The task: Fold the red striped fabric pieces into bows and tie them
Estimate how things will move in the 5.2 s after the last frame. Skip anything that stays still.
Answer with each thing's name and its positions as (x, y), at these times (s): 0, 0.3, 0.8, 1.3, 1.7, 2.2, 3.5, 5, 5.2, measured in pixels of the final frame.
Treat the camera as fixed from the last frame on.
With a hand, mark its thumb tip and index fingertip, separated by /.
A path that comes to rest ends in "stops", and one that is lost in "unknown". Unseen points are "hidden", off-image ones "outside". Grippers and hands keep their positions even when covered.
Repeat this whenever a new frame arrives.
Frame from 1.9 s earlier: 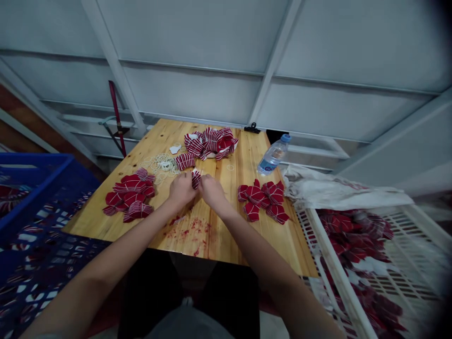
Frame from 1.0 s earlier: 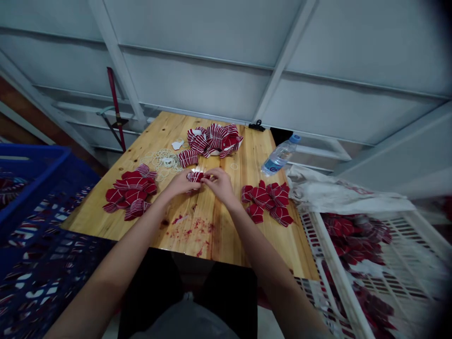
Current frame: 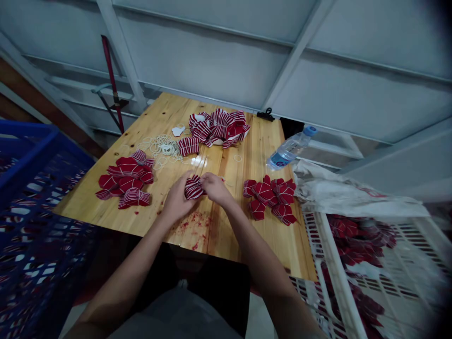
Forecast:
stack of red and white fabric pieces: (194, 187) (195, 191) (195, 195) (179, 188) (186, 186) (195, 190) (193, 195) (175, 194) (176, 196)
red fabric cutout: hidden hidden hidden hidden hidden hidden hidden (213, 195) (203, 196)
left hand: (196, 195)/(193, 176) (195, 197)/(196, 188) (194, 203)/(190, 175) (180, 196)/(173, 177) (190, 193)/(186, 184) (197, 201)/(193, 184) (192, 200)/(193, 193) (179, 192)/(175, 189) (184, 198)/(182, 190)
right hand: (201, 182)/(201, 185) (191, 189)/(198, 192) (192, 188)/(200, 193) (187, 179)/(198, 186) (203, 181)/(204, 178) (205, 195)/(198, 195) (210, 184)/(206, 186) (218, 193)/(224, 186) (178, 198)/(186, 192)

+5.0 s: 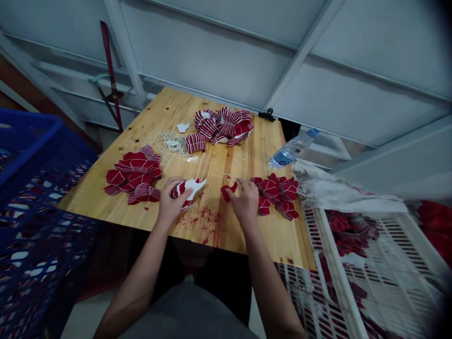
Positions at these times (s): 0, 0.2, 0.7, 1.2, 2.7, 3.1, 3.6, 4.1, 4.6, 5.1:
stack of red and white fabric pieces: (188, 190) (189, 192) (179, 197) (182, 198) (187, 203) (173, 198) (178, 197) (190, 204) (182, 202) (179, 204)
left hand: (192, 188)/(188, 185) (197, 194)/(195, 186) (183, 195)/(184, 189) (186, 199)/(187, 191) (198, 210)/(196, 195) (179, 197)/(178, 189) (184, 195)/(183, 190) (199, 196)/(196, 198) (191, 195)/(188, 197) (185, 204)/(183, 197)
right hand: (228, 189)/(233, 183) (193, 194)/(198, 188) (201, 193)/(202, 187) (190, 187)/(197, 188) (187, 202)/(192, 194) (205, 183)/(205, 189) (196, 187)/(204, 175) (225, 186)/(233, 175) (191, 205)/(195, 186) (191, 198)/(196, 191)

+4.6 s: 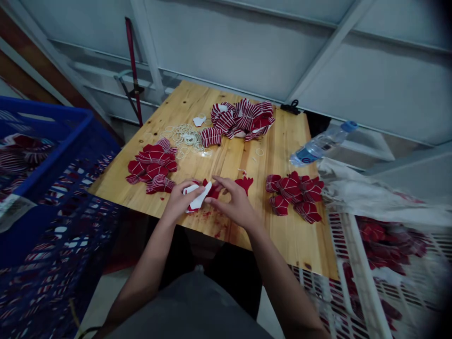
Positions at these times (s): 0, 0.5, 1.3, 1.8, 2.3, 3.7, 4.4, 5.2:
stack of red and white fabric pieces: (196, 196) (192, 197) (184, 198) (201, 197) (199, 196) (188, 191) (210, 197) (195, 193)
left hand: (205, 189)/(201, 191) (198, 198)/(197, 191) (190, 192)/(187, 190) (204, 191)/(203, 192) (200, 189)/(198, 189) (193, 189)/(192, 183) (208, 205)/(211, 190) (195, 193)/(198, 189)
right hand: (205, 199)/(208, 180) (204, 192)/(209, 186) (198, 187)/(206, 191) (226, 190)/(230, 192) (224, 187)/(232, 182) (241, 188)/(239, 188) (219, 188)/(221, 190) (222, 183)/(222, 171)

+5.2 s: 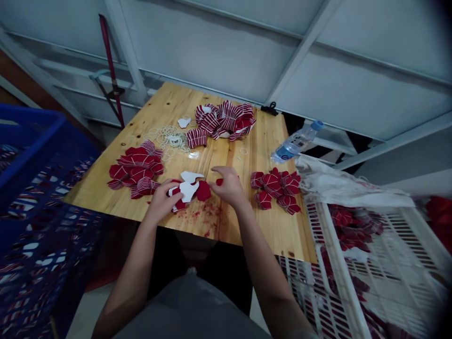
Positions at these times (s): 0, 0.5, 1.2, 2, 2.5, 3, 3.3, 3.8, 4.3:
stack of red and white fabric pieces: (183, 194) (174, 194) (180, 199) (181, 202) (184, 204) (175, 210) (177, 211) (176, 205) (177, 206)
left hand: (183, 194)/(186, 189) (175, 193)/(176, 187) (191, 201)/(192, 192) (184, 200)/(186, 195) (190, 204)/(191, 199) (181, 209)/(183, 202) (183, 211)/(186, 205) (183, 201)/(181, 195) (181, 209)/(182, 198)
right hand: (209, 183)/(209, 171) (193, 179)/(191, 177) (186, 197)/(188, 193) (215, 184)/(221, 186) (188, 202)/(193, 192) (209, 174)/(205, 174) (212, 183)/(205, 182) (187, 200)/(190, 188) (182, 207)/(191, 191)

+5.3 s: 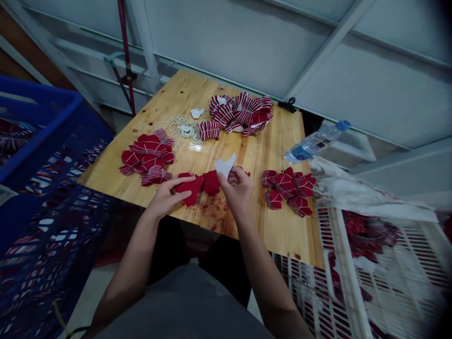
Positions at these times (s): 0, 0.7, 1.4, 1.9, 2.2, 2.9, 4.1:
stack of red and white fabric pieces: (188, 189) (193, 191) (210, 192) (206, 189) (207, 191) (191, 189) (208, 181)
left hand: (194, 192)/(195, 178) (198, 192)/(200, 180) (216, 200)/(211, 176) (210, 197)/(204, 174) (212, 203)/(213, 180) (198, 200)/(190, 176) (206, 193)/(205, 193)
right hand: (218, 173)/(219, 173) (223, 177)/(227, 175) (227, 189)/(229, 188) (243, 174)/(251, 169) (203, 199)/(210, 192) (198, 183)/(205, 176) (210, 178)/(210, 176)

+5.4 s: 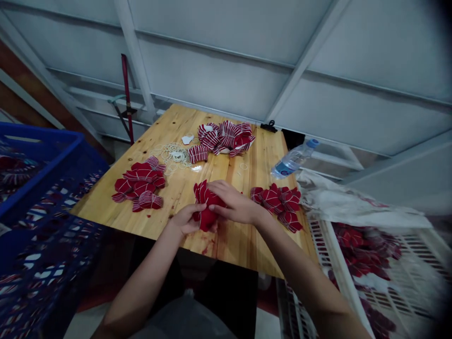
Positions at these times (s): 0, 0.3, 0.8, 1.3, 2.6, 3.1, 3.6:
stack of red and white fabric pieces: (207, 204) (214, 205) (218, 203) (211, 208) (200, 214) stops
left hand: (206, 205)/(219, 208) (220, 201)/(224, 203) (219, 203)/(219, 204) unknown
right hand: (208, 210)/(202, 193) (215, 217)/(212, 194) (212, 221)/(217, 200) (202, 203)/(208, 194) (200, 236)/(196, 198) (194, 239)/(194, 208) (199, 242)/(196, 207)

